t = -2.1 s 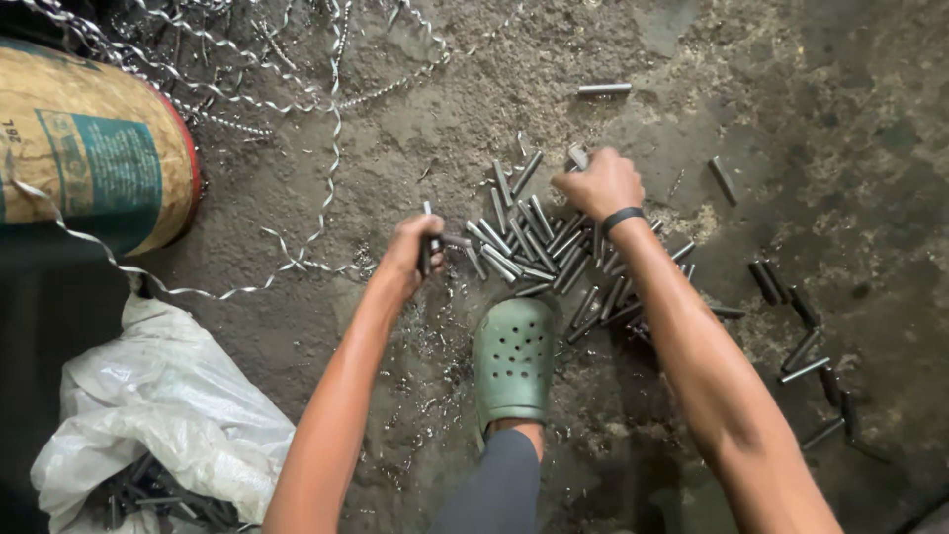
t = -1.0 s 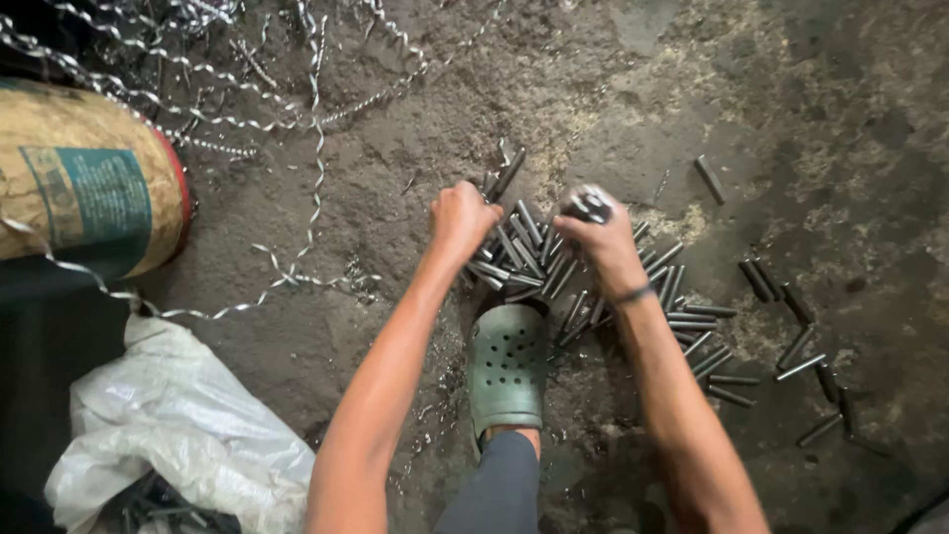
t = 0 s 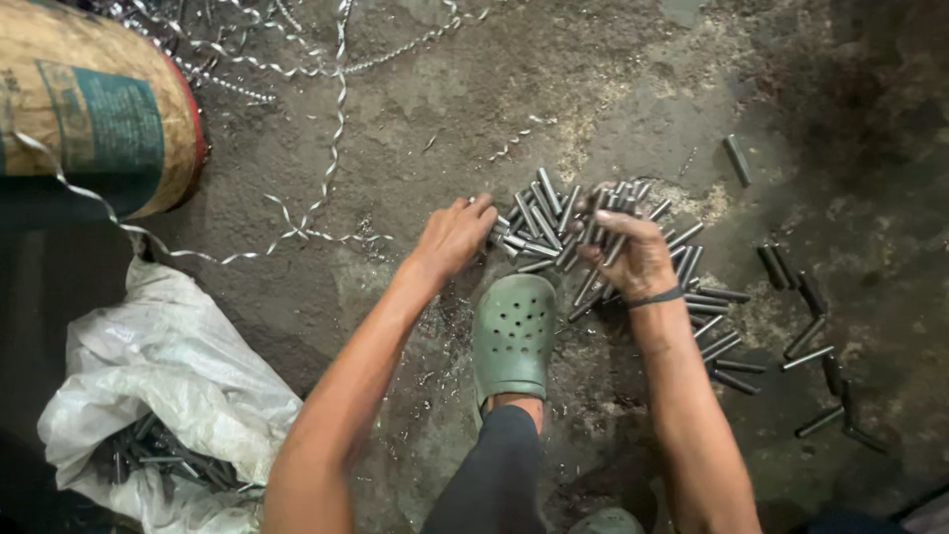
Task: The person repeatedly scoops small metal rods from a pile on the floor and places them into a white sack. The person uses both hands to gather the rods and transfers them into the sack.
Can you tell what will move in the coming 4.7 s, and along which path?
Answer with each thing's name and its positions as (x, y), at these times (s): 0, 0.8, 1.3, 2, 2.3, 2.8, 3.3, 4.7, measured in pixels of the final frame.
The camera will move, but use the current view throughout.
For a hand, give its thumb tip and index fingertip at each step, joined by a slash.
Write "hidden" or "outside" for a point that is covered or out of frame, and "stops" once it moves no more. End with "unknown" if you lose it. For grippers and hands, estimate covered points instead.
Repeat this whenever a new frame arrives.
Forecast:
handful of metal rods: (483, 225) (436, 287) (253, 486) hidden hidden hidden hidden hidden
handful of metal rods: (611, 225) (539, 188) (362, 331) hidden hidden hidden hidden hidden
handful of metal rods: hidden hidden hidden hidden (470, 245) (483, 252) (457, 270) (514, 187)
handful of metal rods: hidden hidden hidden (524, 210) (502, 202) (519, 222) (492, 233) (736, 162)
left hand: (481, 229)/(493, 214) (455, 286)/(445, 285) (236, 465)/(230, 460) (241, 394)/(175, 405) (484, 290)/(495, 255) (494, 269)/(495, 250) (468, 273)/(467, 259) (535, 187)/(530, 201)
right hand: (595, 208)/(596, 187) (547, 200)/(552, 171) (360, 356)/(353, 326) (501, 219)/(500, 196) (492, 209)/(491, 192) (500, 224)/(512, 208) (489, 237)/(494, 219) (715, 155)/(741, 143)

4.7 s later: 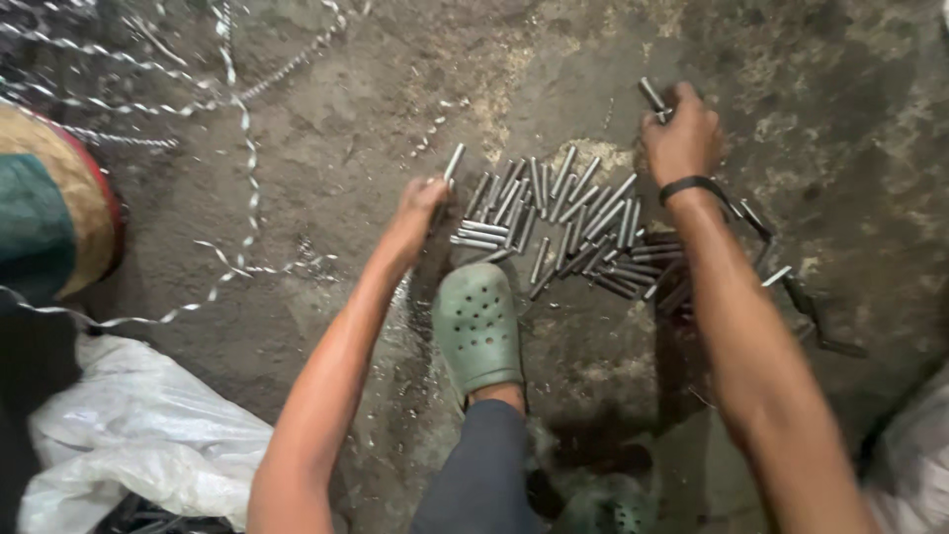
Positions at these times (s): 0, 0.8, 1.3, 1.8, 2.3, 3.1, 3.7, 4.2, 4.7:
handful of metal rods: (445, 178) (459, 217) (405, 296) (459, 194) (486, 176) (450, 165) (431, 232) (345, 411) (149, 533)
handful of metal rods: (657, 104) (730, 208) (769, 206) (747, 207) (808, 320) (825, 344) (802, 320) (693, 270) outside
left hand: (464, 174)/(465, 188) (452, 226)/(474, 208) (389, 246)/(413, 268) (490, 184)/(470, 168) (495, 182)/(472, 162) (468, 164)/(449, 173) (440, 226)/(434, 238) (341, 394)/(352, 394) outside/(127, 508)
right hand: (636, 102)/(658, 84) (710, 203)/(739, 195) (727, 206)/(755, 199) (727, 206)/(757, 185) (833, 280)/(837, 260) (820, 335)/(848, 319) (791, 310)/(827, 303) (672, 253)/(663, 250) outside/(136, 523)

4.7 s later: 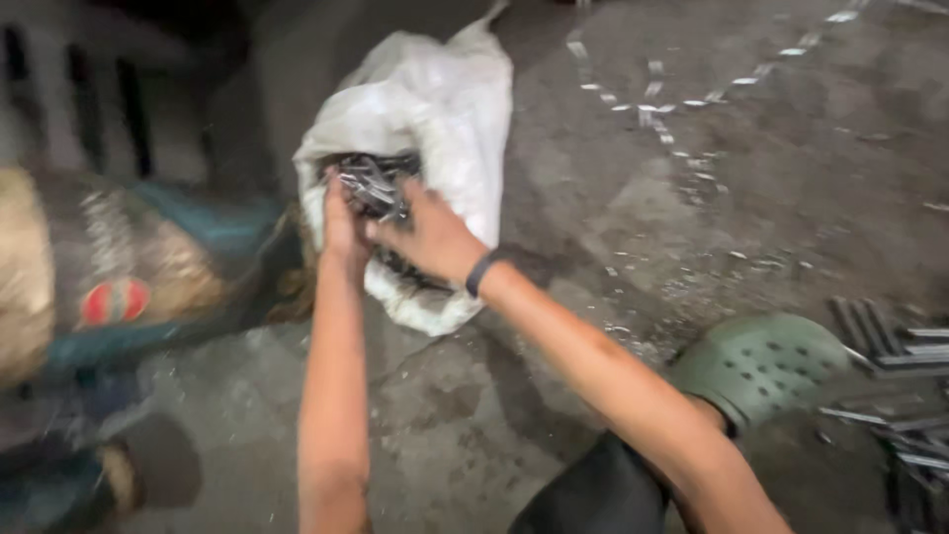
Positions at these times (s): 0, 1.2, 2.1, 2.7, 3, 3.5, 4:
handful of metal rods: hidden (831, 308) (851, 288) (902, 298) (884, 307) (859, 271) (660, 297)
left hand: (335, 155)/(360, 159) (828, 309)/(880, 285) (828, 297)/(858, 299) (915, 320)/(915, 292) (882, 310)/(900, 274) (865, 291)/(828, 294) (668, 308)/(655, 314)
right hand: (375, 228)/(395, 185) outside outside (931, 369)/outside outside outside outside

